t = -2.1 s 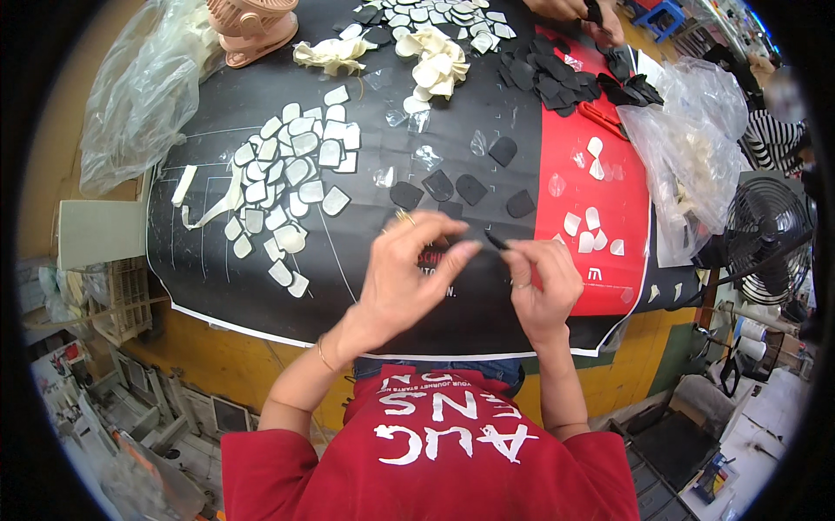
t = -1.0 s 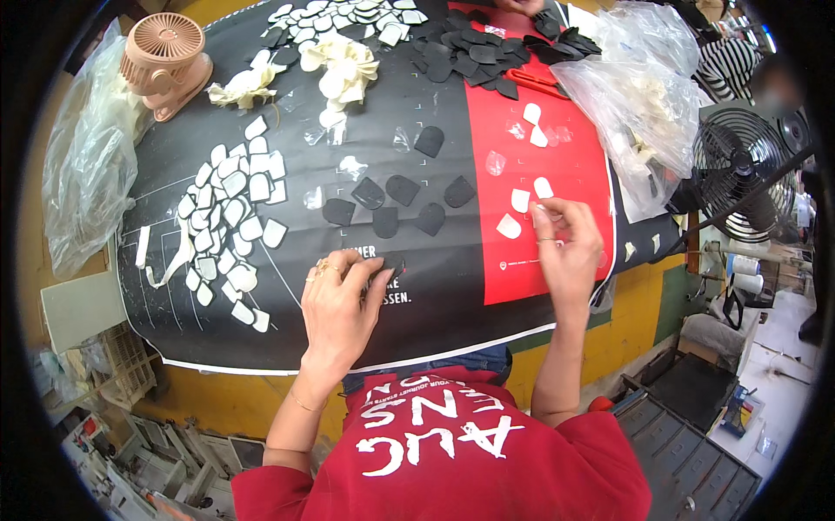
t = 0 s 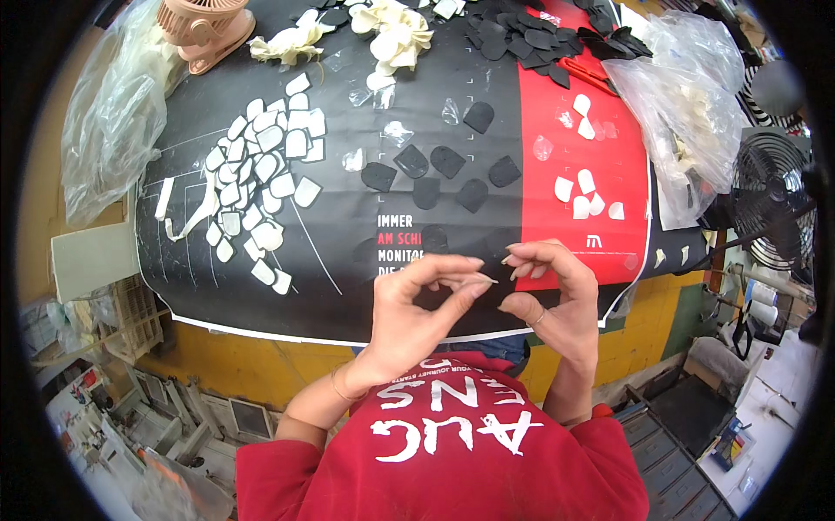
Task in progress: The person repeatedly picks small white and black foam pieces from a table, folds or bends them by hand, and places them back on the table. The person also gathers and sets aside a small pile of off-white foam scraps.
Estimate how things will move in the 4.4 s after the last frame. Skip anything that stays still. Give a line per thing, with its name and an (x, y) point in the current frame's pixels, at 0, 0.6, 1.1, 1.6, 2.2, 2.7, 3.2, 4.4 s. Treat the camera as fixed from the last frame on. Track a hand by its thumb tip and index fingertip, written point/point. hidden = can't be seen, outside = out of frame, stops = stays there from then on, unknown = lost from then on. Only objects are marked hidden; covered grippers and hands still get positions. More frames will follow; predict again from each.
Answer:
white foam piece: (485, 279) (466, 275) (462, 291) (471, 273) (443, 239) (435, 238) (434, 238) (434, 252)
left hand: (477, 288)/(476, 262) (460, 298)/(451, 261) (458, 301)/(450, 289) (423, 255)/(425, 235) (420, 267)/(424, 245) (421, 268)/(424, 247) (419, 269)/(424, 245) (409, 273)/(417, 254)
right hand: (493, 300)/(508, 258) (472, 283)/(471, 272) (465, 296)/(472, 277) (486, 279)/(489, 267) (456, 239)/(453, 218) (449, 235)/(459, 206) (446, 239)/(458, 212) (510, 214)/(518, 196)

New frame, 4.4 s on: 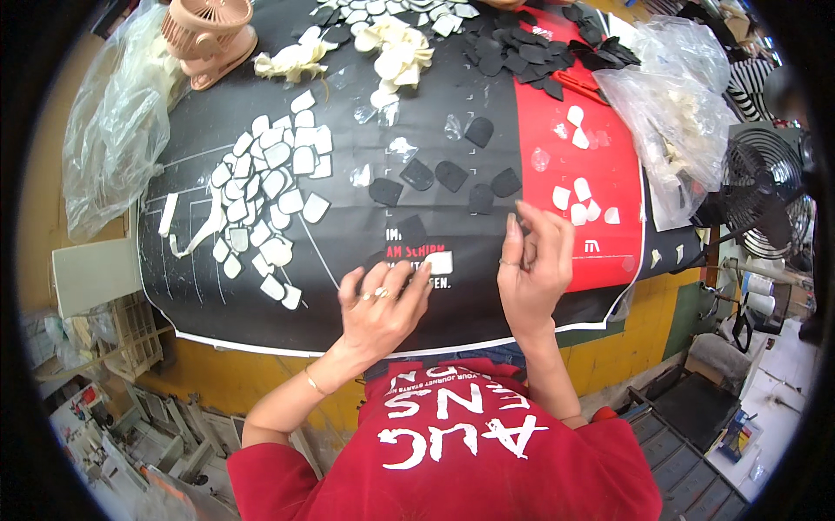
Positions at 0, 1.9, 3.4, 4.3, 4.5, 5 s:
black foam piece: (440, 266) (298, 235) (298, 235) (298, 235) hidden hidden
black foam piece: (377, 260) (496, 240) (495, 239) (341, 258) hidden hidden
white foam piece: (440, 263) (290, 230) stops
white foam piece: (561, 198) (510, 254) (498, 237) (335, 256) hidden hidden
white foam piece: (578, 214) (578, 214) (578, 214) (578, 214) (578, 214) (499, 273)
left hand: (415, 285)/(423, 266) (486, 261)/(483, 237) (458, 274)/(482, 244) (334, 287)/(324, 262) (299, 267)/(272, 242) (480, 277)/(484, 262)
right hand: (512, 224)/(519, 206) (523, 254)/(519, 244) (497, 237)/(520, 206) (585, 220)/(601, 215) (566, 220)/(582, 218) (492, 293)/(491, 280)

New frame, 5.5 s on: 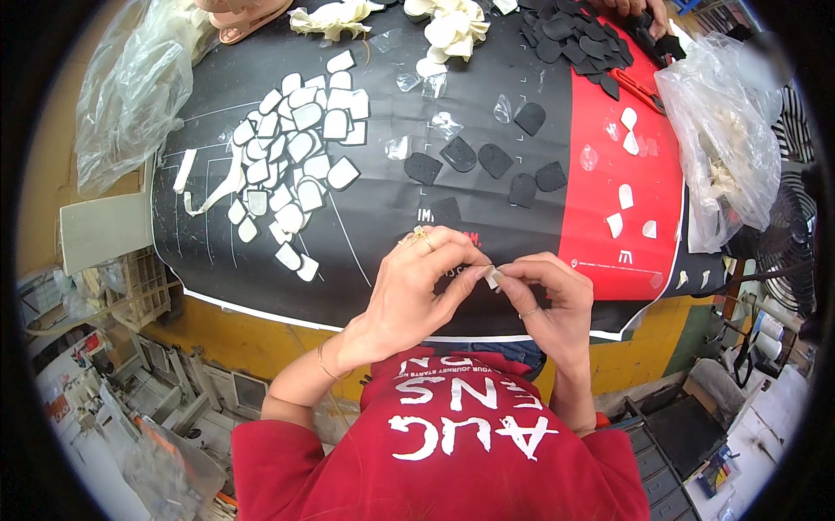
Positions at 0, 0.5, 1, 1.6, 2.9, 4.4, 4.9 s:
black foam piece: (446, 211) (446, 211) hidden hidden (497, 227) (335, 206) (335, 206)
white foam piece: (492, 277) (515, 264) (527, 252) (510, 236) (501, 223) (335, 205) (335, 205)
white foam piece: (614, 224) (614, 224) (614, 224) (614, 224) (614, 224) (527, 305) (531, 257)
left hand: (474, 268)/(476, 260) (488, 266)/(482, 237) (483, 288)/(489, 264) (477, 260)/(488, 228) (475, 262)/(488, 226) (526, 274)/(536, 309) (524, 251)/(530, 228)
right hand: (501, 284)/(504, 265) (522, 269)/(524, 252) (535, 250)/(535, 240) (520, 234)/(522, 229) (501, 225)/(516, 213) (529, 320)/(550, 298) (548, 266)/(549, 245)

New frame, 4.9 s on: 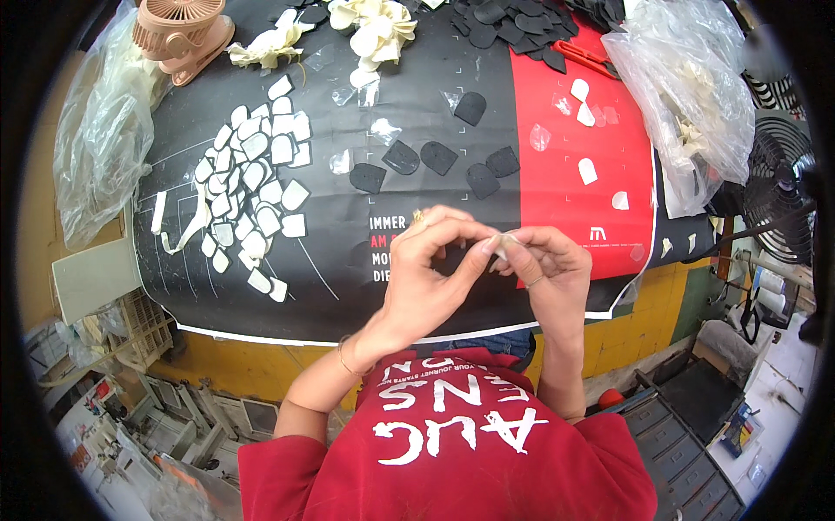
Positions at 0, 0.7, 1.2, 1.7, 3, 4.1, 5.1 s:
black foam piece: (481, 180) (473, 209) (466, 231) (459, 229) (465, 228) (432, 226) (307, 212)
black foam piece: (502, 162) (502, 162) (502, 162) (502, 162) (502, 162) (502, 162) (478, 213)
white foam piece: (500, 247) (492, 226) (493, 208) (464, 231) (465, 224) (432, 224) (307, 211)
white foam piece: (587, 171) (587, 171) (587, 171) (587, 171) (587, 171) (587, 171) (513, 244)
left hand: (484, 244)/(485, 220) (466, 245)/(464, 226) (459, 263)/(453, 231) (443, 262)/(444, 234) (445, 264)/(449, 232) (423, 265)/(409, 231) (464, 267)/(468, 224)
right hand: (509, 255)/(509, 234) (497, 224)/(497, 218) (504, 209)/(505, 197) (469, 226)/(472, 224) (469, 230)/(494, 193) (534, 205)/(556, 191) (515, 248)/(519, 234)

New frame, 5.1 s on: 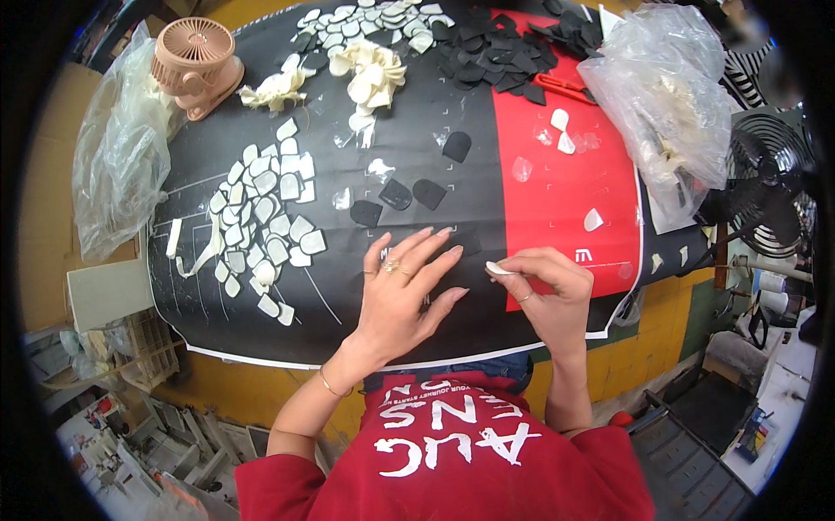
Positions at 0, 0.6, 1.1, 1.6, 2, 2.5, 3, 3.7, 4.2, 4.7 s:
white foam piece: (497, 268) (466, 262) (475, 263) (474, 264) (475, 269) (455, 259) (470, 271) (482, 288) (483, 269) (473, 249)
left hand: (457, 293)/(458, 253) (451, 283)/(452, 270) (455, 284)/(464, 268) (455, 283)/(461, 269) (457, 288)/(463, 274) (435, 269)/(438, 258) (448, 282)/(451, 272) (444, 296)/(464, 291) (446, 285)/(457, 274) (444, 278)/(451, 256)
right hand: (502, 273)/(505, 260) (481, 286)/(494, 264) (474, 286)/(475, 276) (476, 283)/(473, 274) (476, 287)/(475, 282) (528, 263)/(528, 258) (477, 274)/(487, 270) (533, 245)/(518, 244) (487, 269)/(484, 265) (477, 245)/(478, 245)

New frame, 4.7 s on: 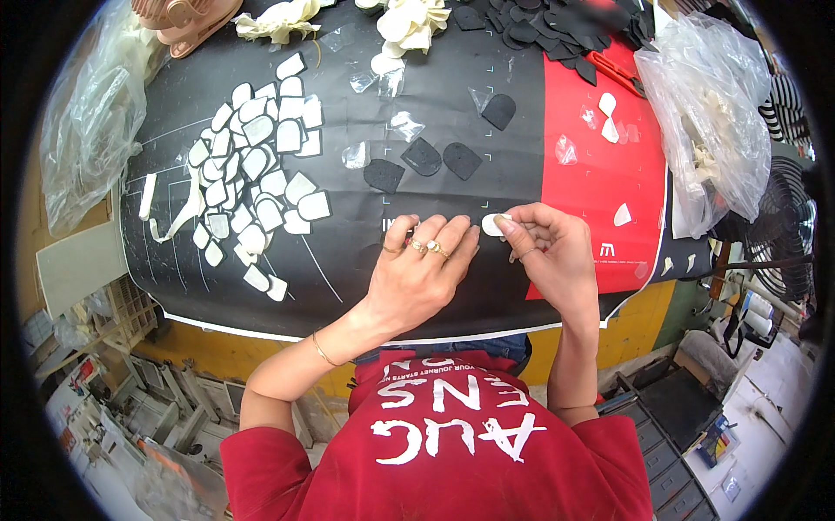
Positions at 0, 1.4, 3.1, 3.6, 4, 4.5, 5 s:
black foam piece: (487, 227) (489, 225) hidden (331, 210) stops
black foam piece: (384, 176) (384, 176) (384, 174) (500, 236) (502, 237) (492, 236) (482, 236)
white foam piece: (494, 225) (487, 222) hidden (331, 209) stops
white foam piece: (622, 215) (622, 215) (536, 253) (527, 252) (502, 285) (518, 257) (488, 238)
left hand: (458, 253)/(472, 231) (453, 254)/(470, 225) (409, 215)/(391, 166) (507, 281)/(498, 232) (478, 275)/(478, 267) (472, 245)/(473, 228) (462, 254)/(467, 237)
right hand: (501, 222)/(500, 222) (501, 213)/(528, 202) (530, 252)/(534, 244) (525, 251)/(524, 236) (509, 283)/(506, 265) (518, 258)/(520, 243) (495, 237)/(496, 228)

